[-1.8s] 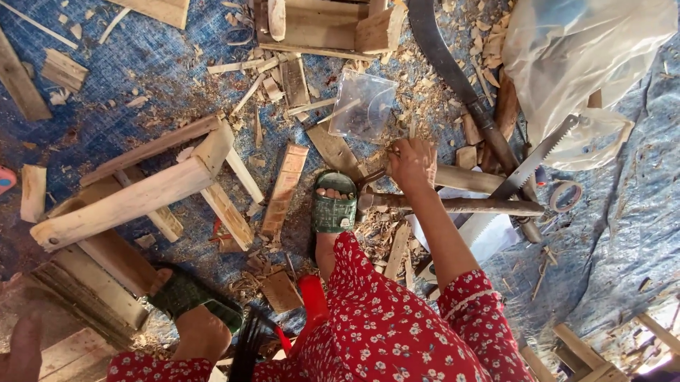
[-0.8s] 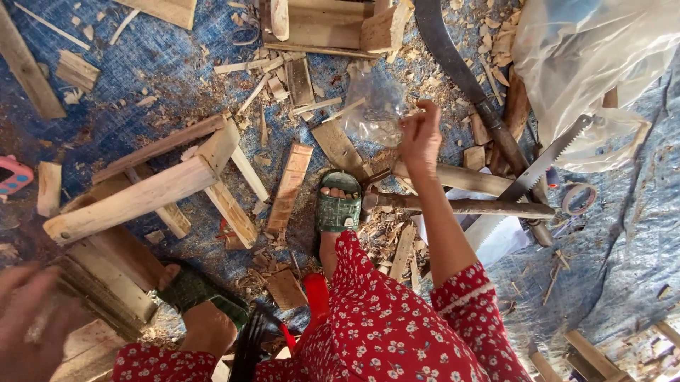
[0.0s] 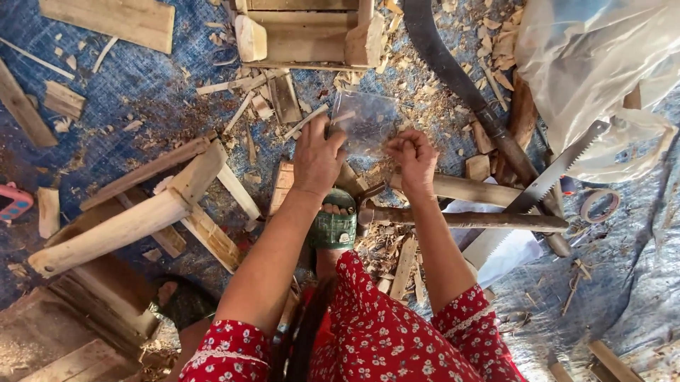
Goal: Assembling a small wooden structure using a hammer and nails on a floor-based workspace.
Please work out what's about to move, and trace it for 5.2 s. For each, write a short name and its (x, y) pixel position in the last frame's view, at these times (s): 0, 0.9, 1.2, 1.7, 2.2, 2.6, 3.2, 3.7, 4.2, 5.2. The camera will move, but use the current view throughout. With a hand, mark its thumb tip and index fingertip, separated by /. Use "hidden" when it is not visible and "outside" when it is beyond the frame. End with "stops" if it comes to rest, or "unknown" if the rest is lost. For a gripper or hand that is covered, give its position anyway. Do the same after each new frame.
small clear plastic bag: (364, 122) (376, 126) (387, 132) (377, 119) (366, 100) (343, 100) (402, 147) (341, 94) (317, 172) (316, 141)
left hand: (345, 148)/(342, 138) (355, 132)/(362, 133) (370, 131)/(372, 140) (355, 126)/(360, 127) (328, 116)/(335, 118) (306, 110)/(316, 107) (362, 134)/(385, 144) (290, 118)/(304, 107) (288, 192)/(281, 179) (325, 254)/(330, 252)
right hand: (409, 140)/(402, 134) (397, 136)/(389, 130) (392, 132)/(390, 121) (385, 127)/(383, 110) (391, 129)/(391, 113) (391, 123)/(379, 122) (390, 132)/(383, 121) (388, 128)/(380, 111) (371, 120)/(368, 120) (350, 241)/(352, 217)

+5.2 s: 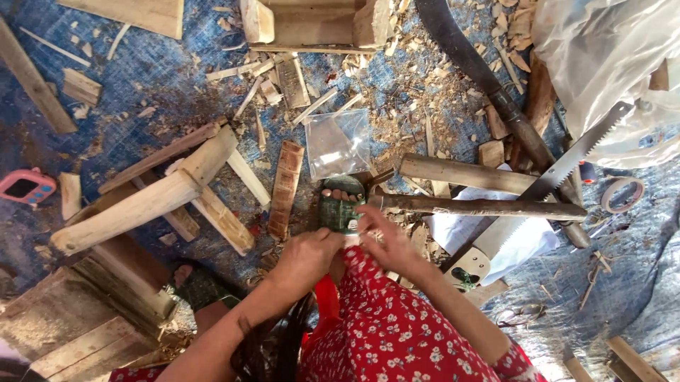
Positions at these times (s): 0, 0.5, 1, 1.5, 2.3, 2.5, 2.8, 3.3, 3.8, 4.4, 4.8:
claw hammer with wooden handle: (474, 207) (418, 207) (356, 237) (257, 283) (275, 315) (214, 336) (158, 355) stops
small metal nail: hidden hidden outside (3, 270) hidden hidden hidden (9, 260) (9, 263) (4, 259) (19, 254)
left hand: (335, 242)/(341, 240) (26, 323)/(23, 318) outside (13, 266)/outside outside (32, 271)/(16, 274) (18, 271)/(16, 270) (8, 260)/(9, 258) (9, 261)/(3, 261) outside/(3, 254) (18, 255)/(19, 253)
right hand: (362, 231)/(365, 206) (425, 208)/(428, 183) (313, 236)/(316, 234) (254, 268)/(258, 240) (269, 302)/(274, 270) (207, 297)/(204, 288) (70, 257)/(12, 235) (46, 252)/(19, 226) (48, 252)/(24, 228) (69, 249)/(29, 227) (65, 251)/(30, 231)

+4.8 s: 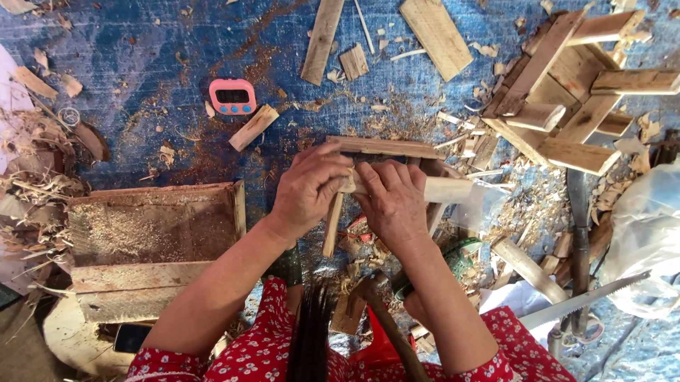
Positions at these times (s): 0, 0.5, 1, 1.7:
left hand: (346, 176)/(348, 176) (335, 175)/(338, 175) stops
right hand: (352, 191)/(359, 163) (353, 192)/(359, 162) (353, 192)/(361, 162) (386, 285)/(395, 272)

